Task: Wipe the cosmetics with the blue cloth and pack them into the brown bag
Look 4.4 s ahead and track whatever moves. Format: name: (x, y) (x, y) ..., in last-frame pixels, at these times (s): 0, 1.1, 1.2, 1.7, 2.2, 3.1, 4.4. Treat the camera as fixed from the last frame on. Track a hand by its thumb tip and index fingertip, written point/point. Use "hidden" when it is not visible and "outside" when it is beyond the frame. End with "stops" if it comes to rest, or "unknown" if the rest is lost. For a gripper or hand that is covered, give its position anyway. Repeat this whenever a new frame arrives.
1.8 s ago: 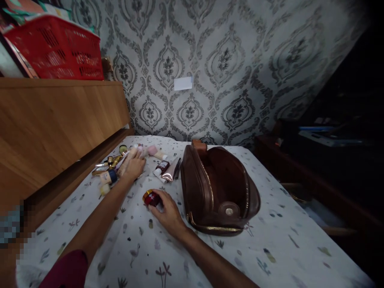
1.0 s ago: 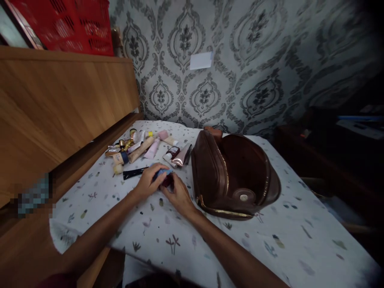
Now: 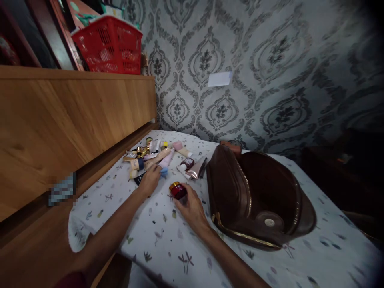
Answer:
blue cloth: (163, 172) (171, 181) (173, 182) (172, 187) (174, 180) (173, 187) (171, 187)
left hand: (163, 172)/(166, 172) (174, 183)/(171, 189) (173, 185)/(173, 190) (173, 187)/(171, 192) (175, 178)/(177, 174) (175, 185)/(176, 182) (176, 181)/(174, 184)

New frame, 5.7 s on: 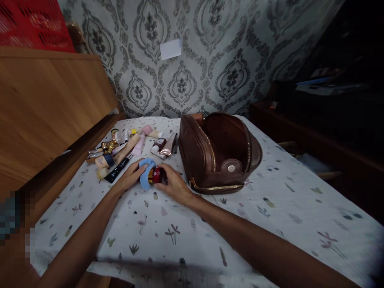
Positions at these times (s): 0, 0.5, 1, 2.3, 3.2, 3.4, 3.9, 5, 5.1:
red cosmetic jar with gold lid: (156, 175) (156, 178) (161, 173) (163, 173) (162, 175) (160, 176) (158, 174) (158, 168) (160, 167)
left hand: (149, 164)/(150, 168) (152, 168)/(149, 171) (151, 166)/(153, 168) (157, 172)/(156, 173) (160, 179)/(157, 162) (153, 171)/(154, 166) (152, 166)/(154, 165) (149, 162)/(153, 169) (152, 164)/(152, 170)
right hand: (156, 184)/(154, 169) (154, 187)/(152, 168) (153, 183)/(157, 169) (161, 168)/(161, 164) (161, 167)/(159, 166) (160, 169)/(159, 169) (159, 170)/(162, 168) (162, 168)/(163, 167) (163, 167)/(165, 166)

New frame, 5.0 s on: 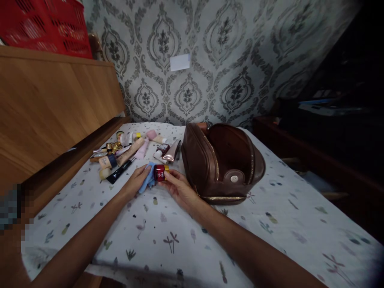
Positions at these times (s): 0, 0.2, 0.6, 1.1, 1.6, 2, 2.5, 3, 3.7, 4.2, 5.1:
red cosmetic jar with gold lid: (161, 172) (163, 171) (161, 173) (161, 177) (169, 170) (165, 173) (161, 171) (164, 172) (185, 167) (205, 165) (229, 136)
blue cloth: (148, 178) (149, 178) (147, 176) (153, 171) (153, 172) (152, 173) (150, 174) (150, 178) (169, 175) (185, 176) (178, 163)
left hand: (153, 166)/(155, 173) (156, 168)/(155, 174) (153, 168)/(154, 171) (154, 172)/(159, 164) (151, 177)/(161, 175) (153, 173)/(158, 166) (160, 178)/(157, 166) (157, 175)/(155, 165) (171, 165)/(172, 156) (191, 157)/(192, 155) (188, 155)/(185, 153)
right hand: (165, 173)/(166, 171) (167, 171)/(168, 171) (164, 171)/(164, 167) (166, 170)/(166, 172) (175, 162)/(168, 170) (170, 166)/(165, 171) (162, 174)/(164, 165) (160, 177)/(165, 166) (180, 180)/(187, 155) (201, 179)/(205, 150) (221, 142)/(227, 133)

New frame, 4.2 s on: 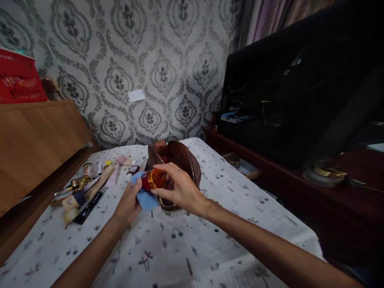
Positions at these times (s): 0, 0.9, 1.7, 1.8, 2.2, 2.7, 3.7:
red cosmetic jar with gold lid: (154, 180) (174, 152) (167, 165) (167, 165) (166, 165) hidden hidden
blue cloth: (143, 193) (139, 183) (154, 185) stops
left hand: (143, 177)/(149, 173) (145, 174)/(145, 172) (158, 184)/(159, 181) stops
right hand: (152, 191)/(151, 169) (169, 158)/(172, 150) (161, 167)/(164, 163) (161, 166)/(164, 163) (162, 165)/(165, 162) (159, 160)/(163, 157) (156, 163)/(167, 155)

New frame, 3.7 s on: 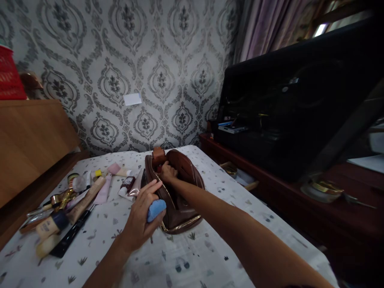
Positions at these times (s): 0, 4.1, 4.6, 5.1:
right hand: (153, 174)/(165, 165) (211, 127)/(186, 136) unknown

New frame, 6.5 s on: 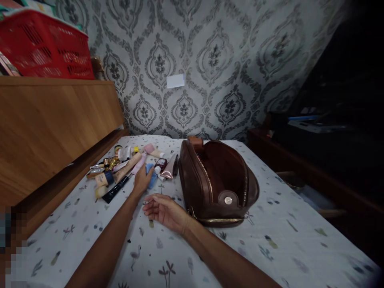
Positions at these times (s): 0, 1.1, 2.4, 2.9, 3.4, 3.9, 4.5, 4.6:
blue cloth: (151, 174) (148, 169) (146, 153) (146, 164) (141, 171) (140, 182) (145, 187) (147, 189)
small pink jar: (149, 149) (149, 149) (152, 157) (152, 163) (147, 169) (148, 190) (151, 197) (151, 199)
left hand: (153, 167)/(151, 170) (149, 158)/(151, 155) (146, 151)/(153, 149) (147, 160)/(154, 159) (142, 166)/(149, 163) (141, 179)/(148, 172) (148, 187)/(153, 183) (150, 190)/(155, 184)
right hand: (153, 196)/(147, 201) (156, 197)/(148, 203) (155, 196)/(147, 202) (154, 197)/(148, 202) (153, 199)/(147, 202) (157, 197)/(156, 195) (148, 207)/(154, 187) (148, 207)/(154, 188)

